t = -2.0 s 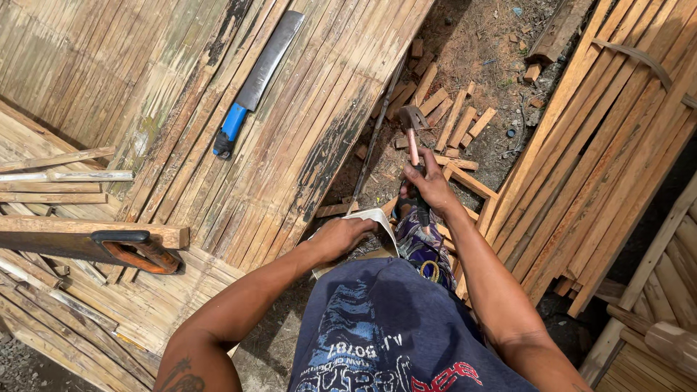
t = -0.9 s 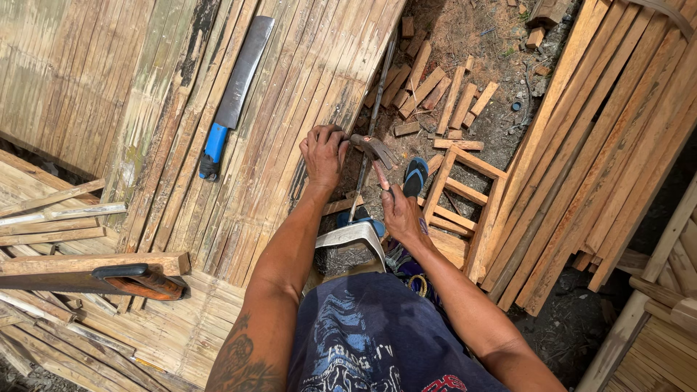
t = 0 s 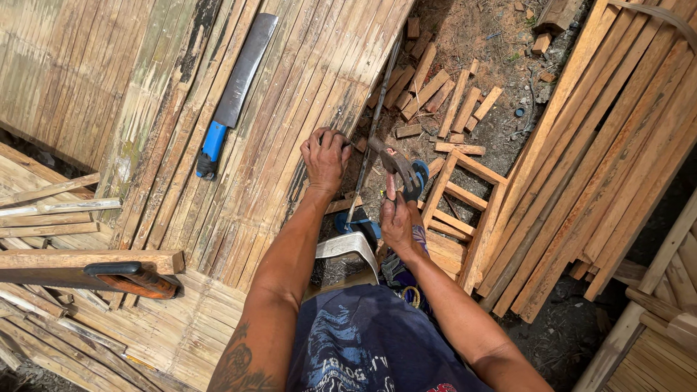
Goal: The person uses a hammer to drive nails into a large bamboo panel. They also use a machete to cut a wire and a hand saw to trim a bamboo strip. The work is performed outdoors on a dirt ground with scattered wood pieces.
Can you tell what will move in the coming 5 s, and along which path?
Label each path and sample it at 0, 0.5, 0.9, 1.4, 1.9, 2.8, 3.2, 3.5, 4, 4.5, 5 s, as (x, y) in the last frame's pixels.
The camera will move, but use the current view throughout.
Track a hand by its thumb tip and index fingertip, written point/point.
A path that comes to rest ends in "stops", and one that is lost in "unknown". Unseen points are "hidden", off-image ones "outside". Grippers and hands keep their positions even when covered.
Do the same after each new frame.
claw hammer with pink and black handle: (391, 187) (387, 184) (387, 179) (378, 172) (374, 179) (378, 182) (390, 148) (407, 109) (390, 71) (326, 92) (292, 102)
left hand: (348, 149)/(344, 143) (348, 147)/(343, 141) (348, 145)/(344, 140) (344, 156)/(337, 129) (339, 162)/(334, 131) (338, 162)/(335, 129) (309, 131)/(313, 118) (304, 128)/(305, 120) (327, 117)/(315, 113) (331, 121)/(321, 114) (320, 123)/(316, 114)
right hand: (387, 200)/(388, 186) (384, 199)/(384, 196) (383, 192)/(383, 194) (380, 193)/(381, 195) (378, 195)/(382, 194) (378, 193)/(378, 174) (392, 166)/(393, 165) (414, 129)/(422, 133) (404, 96)/(409, 93) (341, 108)/(347, 101) (310, 119)/(310, 111)

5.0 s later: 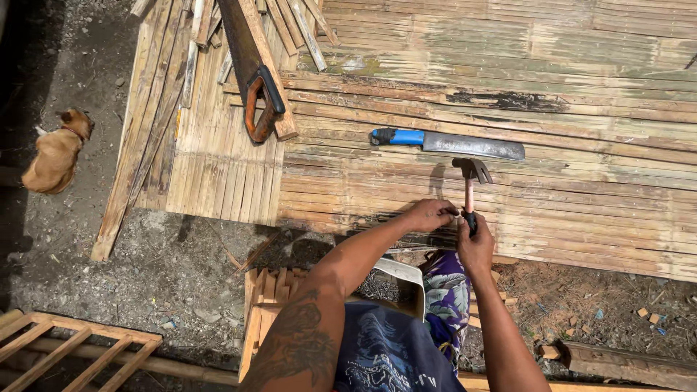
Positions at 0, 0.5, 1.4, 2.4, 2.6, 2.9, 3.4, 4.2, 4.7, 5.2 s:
claw hammer with pink and black handle: (469, 198) (452, 185) (368, 168) (569, 220) (598, 267) (631, 317) outside outside (660, 316) (613, 255)
long thin pale bamboo strip: hidden hidden hidden (539, 186) (561, 198) (641, 193) stops
left hand: (454, 218)/(458, 211) (331, 136)/(326, 127) (315, 109)/(315, 94) (498, 184)/(485, 180) (507, 189)/(502, 181) (560, 245)/(571, 239) (576, 367)/(577, 368) (565, 353)/(568, 347) (544, 332)/(541, 323) (524, 317)/(525, 306)
right hand: (462, 219)/(466, 214) (446, 207)/(451, 209) (366, 186)/(375, 189) (535, 225)/(532, 232) (562, 265)/(557, 271) (598, 314)/(596, 314) outside outside (647, 334)/(650, 330) (607, 281)/(613, 277)

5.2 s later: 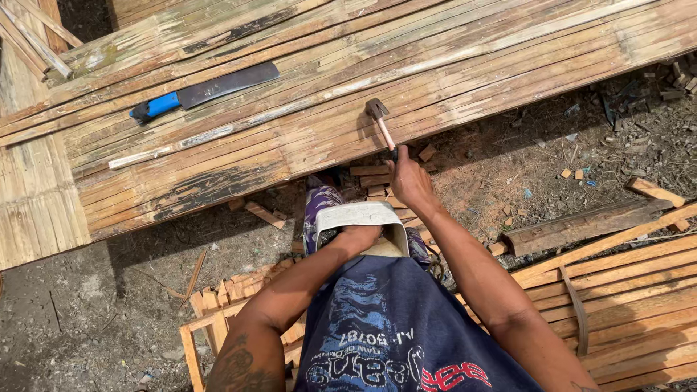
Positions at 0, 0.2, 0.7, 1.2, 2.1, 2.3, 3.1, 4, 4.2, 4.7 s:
claw hammer with pink and black handle: (387, 135) (384, 124) (363, 123) (326, 119) (316, 119) (299, 126) (411, 147) outside outside outside
long thin pale bamboo strip: (403, 72) (403, 72) (403, 72) (403, 72) (403, 72) (403, 72) (438, 38) outside outside outside
left hand: (377, 231)/(380, 220) (378, 230)/(381, 219) (359, 227)/(368, 220) (336, 228)/(338, 225) (282, 190)/(285, 183) (252, 115)/(260, 106) (306, 91)/(305, 84) outside outside outside
right hand: (391, 162)/(400, 157) (389, 151)/(398, 148) (376, 152)/(381, 143) (351, 143)/(350, 133) (322, 142)/(334, 136) (301, 147)/(316, 145) (396, 166)/(406, 168) outside/(696, 142) outside outside

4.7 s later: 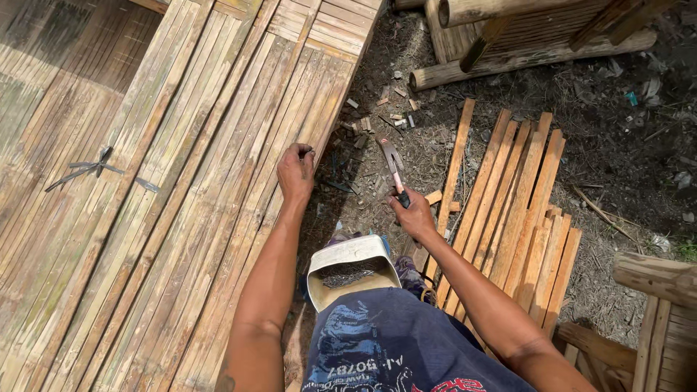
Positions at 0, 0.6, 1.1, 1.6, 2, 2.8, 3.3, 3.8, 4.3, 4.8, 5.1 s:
claw hammer with pink and black handle: (396, 179) (427, 53) outside (390, 16) (397, 3) (414, 4) outside outside outside outside outside
long thin pale bamboo strip: (265, 152) (328, 108) (342, 117) (344, 109) (348, 92) (347, 87) (343, 96) (348, 90) (350, 87) (353, 84) (352, 82)
left hand: (310, 153)/(307, 149) (337, 68)/(340, 61) (359, 89)/(359, 81) outside outside outside outside outside outside outside outside
right hand: (388, 200)/(390, 198) (411, 69)/(413, 67) (387, 4)/outside (377, 22)/(382, 12) outside outside/(400, 6) outside outside outside outside outside

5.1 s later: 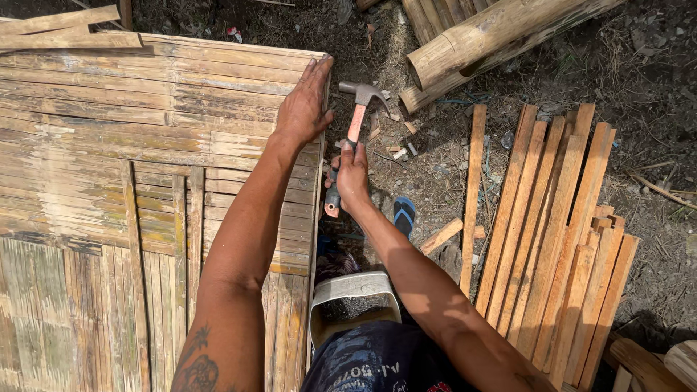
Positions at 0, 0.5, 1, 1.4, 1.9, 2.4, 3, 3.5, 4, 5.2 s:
claw hammer with pink and black handle: (352, 136) (344, 143) (390, 154) (395, 192) (372, 214) (385, 241) (365, 239) (378, 238) (376, 244) (380, 254)
long thin pale bamboo strip: (310, 299) (312, 303) (319, 314) (319, 314) (319, 314) (321, 301) (319, 288) (318, 286) (323, 287) (312, 320)
left hand: (330, 121)/(327, 63) (328, 133)/(317, 66) (356, 236)/(363, 237) (380, 274)/(378, 268) (360, 298)/(360, 289) (336, 213)/(338, 205) (333, 187)/(324, 186) (330, 188)/(322, 192) (349, 232)/(351, 218) (322, 267)/(308, 240)
right hand: (353, 153)/(347, 152) (345, 153)/(340, 152) (384, 163)/(381, 169) (391, 200)/(391, 200) (362, 216)/(359, 217) (377, 246)/(378, 251) (366, 248)/(357, 249) (375, 243)/(364, 246) (359, 254)/(365, 252) (381, 257)/(368, 260)

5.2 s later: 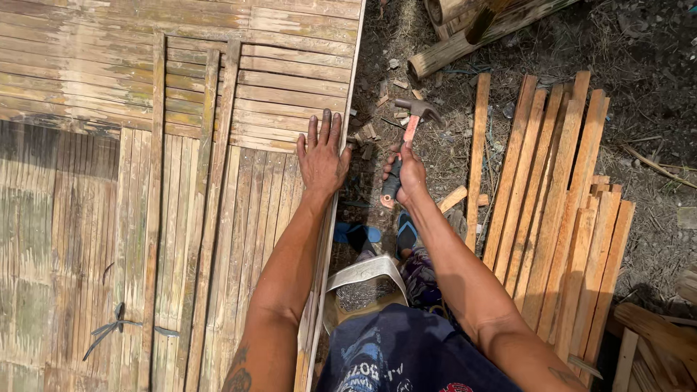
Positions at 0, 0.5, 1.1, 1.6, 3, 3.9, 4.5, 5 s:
claw hammer with pink and black handle: (406, 142) (400, 134) (392, 126) (385, 121) (433, 199) (415, 141) (414, 119) (400, 126)
left hand: (349, 147)/(337, 115) (345, 147)/(341, 116) (345, 145)/(341, 118) (345, 142)/(342, 115) (384, 262)/(380, 260) (370, 96)/(373, 85) (355, 81)/(357, 73) (354, 83)/(357, 73)
right hand: (407, 144)/(392, 150) (404, 139)/(389, 144) (392, 133)/(380, 142) (386, 127)/(374, 138) (424, 207)/(425, 205) (407, 147)/(406, 154) (405, 128)/(396, 134) (387, 132)/(382, 139)

